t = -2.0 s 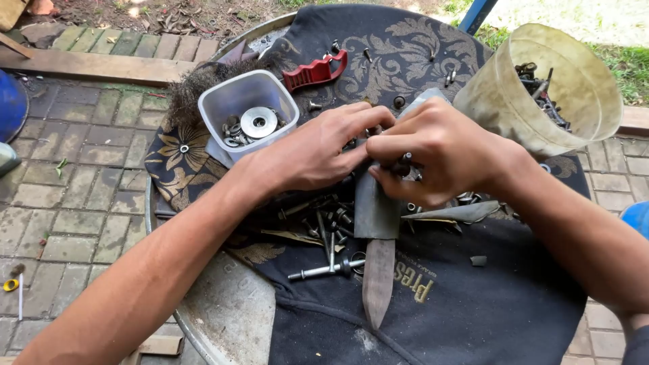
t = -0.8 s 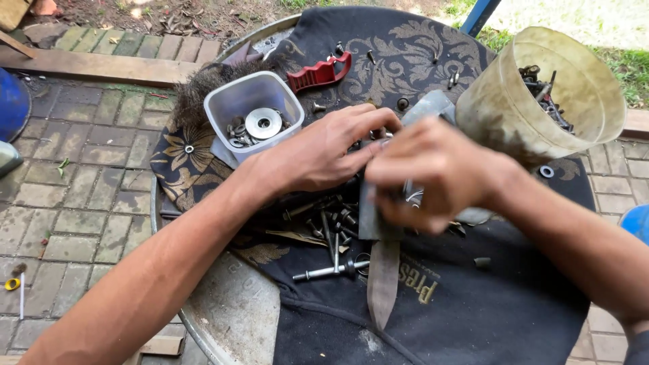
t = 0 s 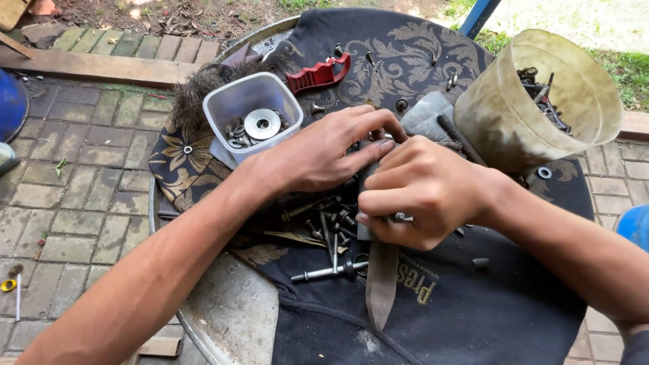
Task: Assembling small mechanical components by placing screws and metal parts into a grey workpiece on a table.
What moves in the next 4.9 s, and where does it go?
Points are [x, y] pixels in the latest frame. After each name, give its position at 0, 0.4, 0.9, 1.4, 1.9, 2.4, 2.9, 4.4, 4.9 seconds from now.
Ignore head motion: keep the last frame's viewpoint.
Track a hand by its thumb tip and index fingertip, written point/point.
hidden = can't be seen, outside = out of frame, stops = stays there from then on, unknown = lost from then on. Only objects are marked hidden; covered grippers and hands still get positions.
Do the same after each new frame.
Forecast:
pointed sharpening stone wrapped in grey sandpaper: [381, 247] [378, 227] [381, 226] [378, 231] [381, 225] [382, 237] [381, 225] stops
long metal bolt: [398, 216] [400, 188] [407, 160] [394, 196] [407, 149] [391, 204] [405, 152] [395, 190] [406, 147]
left hand: [394, 146]/[402, 141] [388, 145]/[395, 135] [383, 146]/[399, 128] [389, 148]/[395, 139] [386, 145]/[397, 125] [392, 149]/[400, 142] [385, 147]/[398, 130] [392, 145]/[398, 139] [386, 146]/[397, 121]
right hand: [360, 209]/[396, 214] [367, 187]/[390, 192] [382, 156]/[401, 173] [367, 189]/[392, 204] [377, 148]/[406, 161] [360, 204]/[395, 207] [374, 160]/[392, 162] [366, 187]/[399, 197] [373, 151]/[401, 159]

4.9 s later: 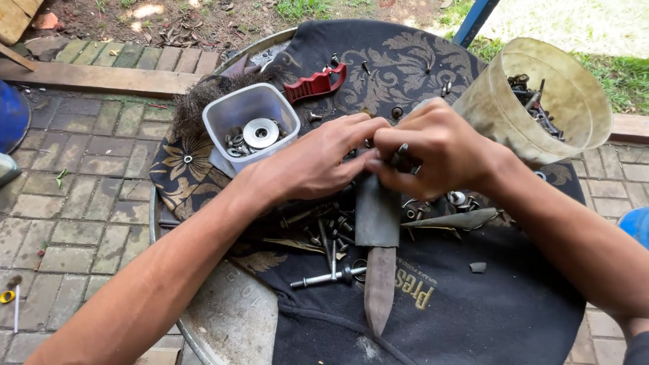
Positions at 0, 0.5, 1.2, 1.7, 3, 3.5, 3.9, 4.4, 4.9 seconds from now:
long metal bolt: [400, 154] [388, 200] [388, 208] [400, 157] [401, 166] [401, 164] [402, 164] [395, 149] [405, 151]
left hand: [382, 153]/[391, 129] [386, 155]/[392, 147] [388, 156]/[394, 150] [381, 155]/[393, 128] [379, 155]/[393, 133] [379, 155]/[394, 133] [380, 154]/[394, 136] [378, 154]/[377, 150] [388, 150]/[390, 146]
right hand: [368, 158]/[396, 166] [359, 199]/[394, 203] [359, 211]/[392, 207] [372, 161]/[392, 168] [379, 166]/[387, 178] [381, 160]/[400, 179] [378, 160]/[398, 177] [364, 154]/[387, 158] [380, 167]/[378, 157]

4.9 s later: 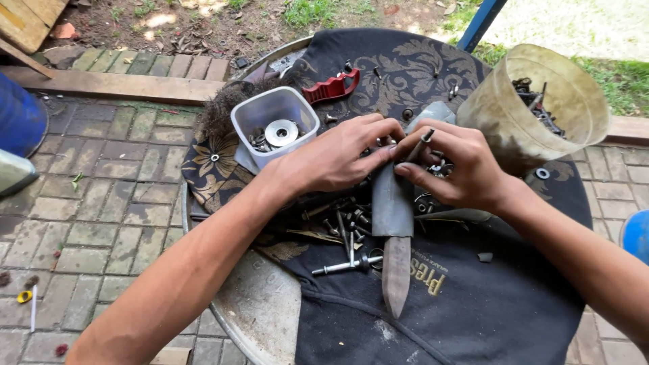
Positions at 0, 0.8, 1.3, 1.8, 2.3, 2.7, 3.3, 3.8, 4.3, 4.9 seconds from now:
long metal bolt: [417, 148] [422, 162] [421, 157] [419, 166] [426, 151] [429, 152] [428, 136] [418, 160] [424, 153] [425, 148]
right hand: [393, 163]/[392, 154] [397, 168]/[404, 167] [398, 164]/[403, 159] [395, 172]/[397, 167] [401, 160]/[404, 155] [400, 165]/[403, 162] [405, 143]/[409, 141] [393, 169]/[396, 166] [396, 161]/[401, 158] [397, 154]/[405, 152]

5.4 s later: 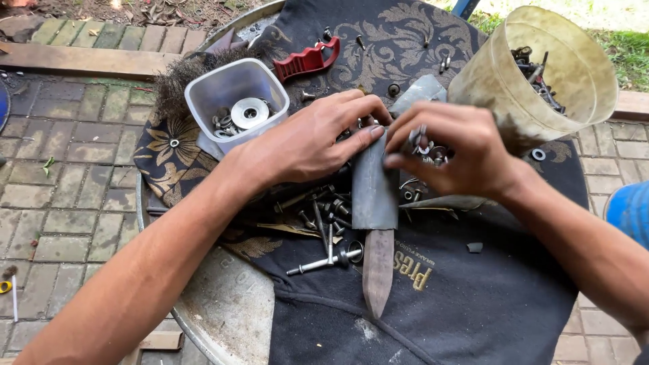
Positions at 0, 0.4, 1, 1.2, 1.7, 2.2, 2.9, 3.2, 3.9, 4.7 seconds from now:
long metal bolt: [410, 142] [424, 146] [425, 192] [426, 190] [419, 177] [421, 182] [423, 175] [422, 188] [405, 190] [402, 209]
right hand: [383, 156]/[388, 153] [397, 177]/[397, 166] [402, 215]/[400, 207] [398, 205]/[401, 197] [396, 195]/[407, 182] [388, 203]/[393, 194] [394, 191]/[403, 186] [391, 204]/[398, 197] [377, 202]/[382, 192] [376, 225]/[380, 213]

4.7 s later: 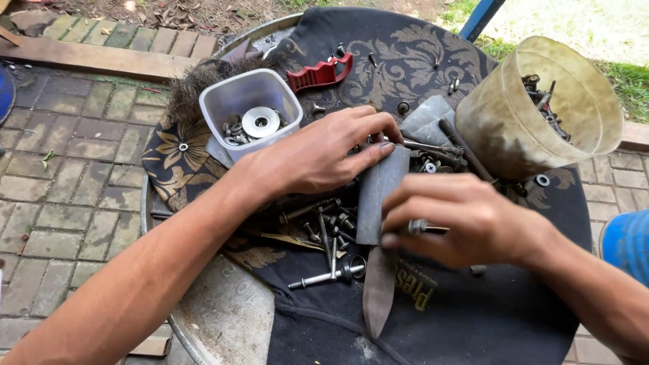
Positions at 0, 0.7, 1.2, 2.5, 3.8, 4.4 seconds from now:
long metal bolt: [411, 228] [417, 186] [408, 247] [405, 222] [412, 200] [404, 239]
right hand: [384, 242]/[389, 231] [392, 200]/[401, 187] [386, 256]/[391, 241] [388, 235]/[382, 222] [389, 210]/[390, 201] [381, 244]/[380, 235]

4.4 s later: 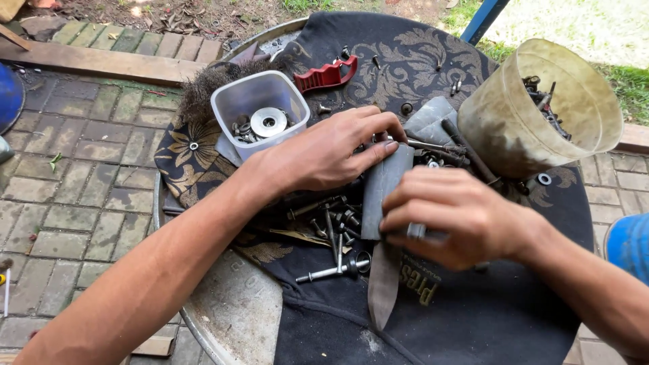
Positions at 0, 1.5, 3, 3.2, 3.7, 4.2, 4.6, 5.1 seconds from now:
long metal bolt: [409, 232] [418, 199] [431, 194] [451, 134] [452, 140] [438, 160] [435, 169] [432, 185]
left hand: [397, 147]/[401, 143] [395, 147]/[402, 142] [397, 147]/[403, 144] [399, 147]/[407, 139] [412, 174]/[384, 148] [393, 160]/[402, 147] stops
right hand: [386, 237]/[386, 229] [396, 205]/[398, 195] [410, 209]/[406, 203] [421, 146]/[426, 135] [422, 148]/[427, 138] [411, 170]/[411, 164] [411, 188]/[408, 180] [410, 203]/[405, 198]

